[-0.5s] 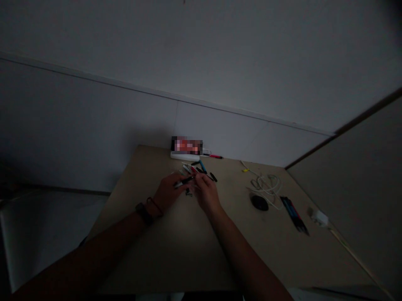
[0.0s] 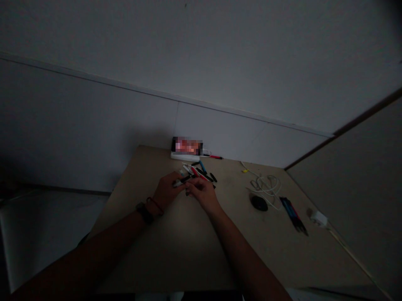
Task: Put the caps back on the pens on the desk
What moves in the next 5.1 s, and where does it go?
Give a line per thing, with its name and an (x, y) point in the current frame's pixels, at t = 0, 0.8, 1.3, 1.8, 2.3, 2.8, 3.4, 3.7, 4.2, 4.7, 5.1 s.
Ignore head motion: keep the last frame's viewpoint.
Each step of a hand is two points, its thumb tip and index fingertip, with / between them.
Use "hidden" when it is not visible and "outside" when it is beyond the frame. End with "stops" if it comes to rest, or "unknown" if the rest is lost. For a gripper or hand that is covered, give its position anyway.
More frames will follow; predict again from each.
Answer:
left hand: (186, 184)/(183, 184) (187, 181)/(189, 179) (188, 183)/(189, 180) (188, 184)/(189, 181) (190, 185)/(191, 183) (191, 187)/(193, 185) stops
right hand: (186, 184)/(187, 187) (199, 175)/(199, 175) (196, 177)/(196, 177) (195, 177)/(195, 177) (193, 179)/(192, 180) (194, 179)/(198, 187) (194, 178)/(198, 192) (195, 178)/(197, 191) (194, 179)/(196, 191) (195, 179)/(196, 193) (194, 179)/(199, 189)

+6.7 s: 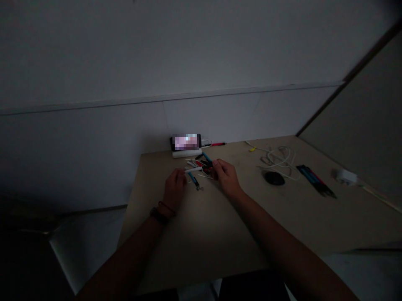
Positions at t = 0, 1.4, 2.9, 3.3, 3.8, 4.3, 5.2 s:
black and white pen: (195, 169) (197, 172) (205, 185) (205, 185) (205, 184) (205, 181) (236, 151)
left hand: (183, 170)/(187, 176) (193, 178)/(190, 176) (209, 204)/(211, 192) (209, 204)/(211, 193) (208, 201)/(210, 193) (207, 198)/(209, 187) (204, 191)/(207, 191)
right hand: (213, 161)/(214, 175) (216, 157)/(215, 172) (207, 161)/(207, 170) (206, 162)/(207, 171) (206, 162)/(207, 171) (206, 162)/(208, 172) (236, 152)/(236, 150)

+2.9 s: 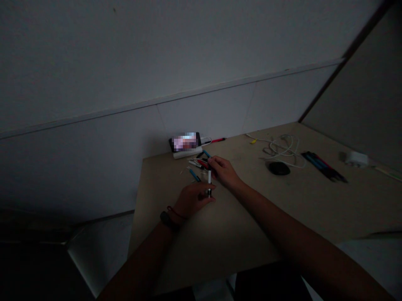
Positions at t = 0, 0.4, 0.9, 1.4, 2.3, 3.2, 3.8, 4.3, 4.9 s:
black and white pen: (209, 183) (209, 183) (209, 182) (208, 179) (237, 145) (223, 146) (212, 143) (211, 144) (217, 144)
left hand: (214, 201)/(216, 190) (214, 202)/(216, 190) (214, 198)/(214, 191) (211, 195)/(213, 185) (208, 189)/(211, 189) (207, 191)/(213, 191) (208, 190)/(214, 190) (199, 181)/(203, 181) (187, 184)/(191, 180)
right hand: (208, 159)/(209, 168) (207, 160)/(209, 168) (206, 160)/(209, 169) (207, 160)/(210, 169) (237, 146)/(237, 144) (220, 152)/(218, 149) (211, 145)/(211, 147) (215, 138)/(215, 141) (229, 151)/(231, 163)

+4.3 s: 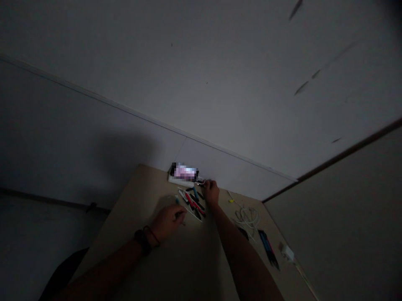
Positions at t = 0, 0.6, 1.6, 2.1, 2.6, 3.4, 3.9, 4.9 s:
left hand: (185, 215)/(187, 216) (174, 212)/(179, 210) (153, 275)/(160, 253) (165, 270)/(173, 243) (174, 240)/(180, 218) (172, 236)/(180, 217) (174, 232)/(181, 214) (173, 228)/(177, 211)
right hand: (209, 182)/(206, 184) (216, 201)/(212, 210) (216, 237)/(214, 237) (199, 235)/(197, 227) (189, 223)/(186, 214) (195, 230)/(193, 224) (196, 229)/(195, 223) (199, 225)/(196, 219)

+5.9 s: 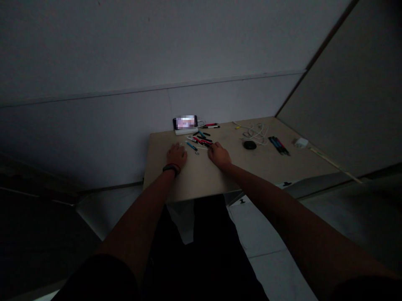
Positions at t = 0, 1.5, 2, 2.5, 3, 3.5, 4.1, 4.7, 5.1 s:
blue pen barrel: (192, 146) (192, 146) (192, 146) (191, 147) (190, 141) (189, 140) (190, 139) (184, 146) (184, 145)
left hand: (185, 153)/(183, 149) (192, 156)/(192, 155) (199, 156)/(199, 159) (190, 154)/(191, 157) (189, 153)/(190, 155) (189, 153)/(189, 155) (180, 142)/(179, 141) (181, 140)/(182, 140) (185, 142)/(186, 142)
right hand: (210, 151)/(210, 149) (200, 149)/(197, 151) (193, 142)/(192, 145) (191, 148)/(193, 148) (191, 143)/(191, 144) (190, 142)/(189, 142) (190, 142)/(189, 141) (183, 148)/(183, 149) (184, 145)/(184, 146)

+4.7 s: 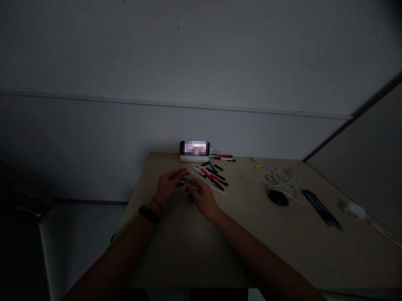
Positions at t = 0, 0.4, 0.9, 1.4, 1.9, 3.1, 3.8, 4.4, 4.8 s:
blue pen barrel: (187, 181) (189, 181) (183, 178) (175, 173) (181, 176) (182, 179) (188, 186) stops
thin white ink refill: (217, 190) (217, 190) (217, 190) hidden hidden (205, 186) (205, 177) (197, 176) (196, 183)
left hand: (186, 172)/(186, 170) (190, 177)/(191, 175) (181, 169)/(180, 166) (182, 172)/(180, 166) (188, 176)/(186, 171) (189, 179)/(189, 175) (195, 186)/(196, 177) (194, 186)/(193, 174) (195, 188)/(197, 176)
right hand: (186, 185)/(186, 184) (189, 181)/(188, 181) (185, 184)/(185, 180) (209, 185)/(209, 185) (210, 179)/(207, 179) (198, 184)/(196, 179) (199, 179)/(198, 183) (205, 174)/(202, 168) (201, 177)/(199, 181)

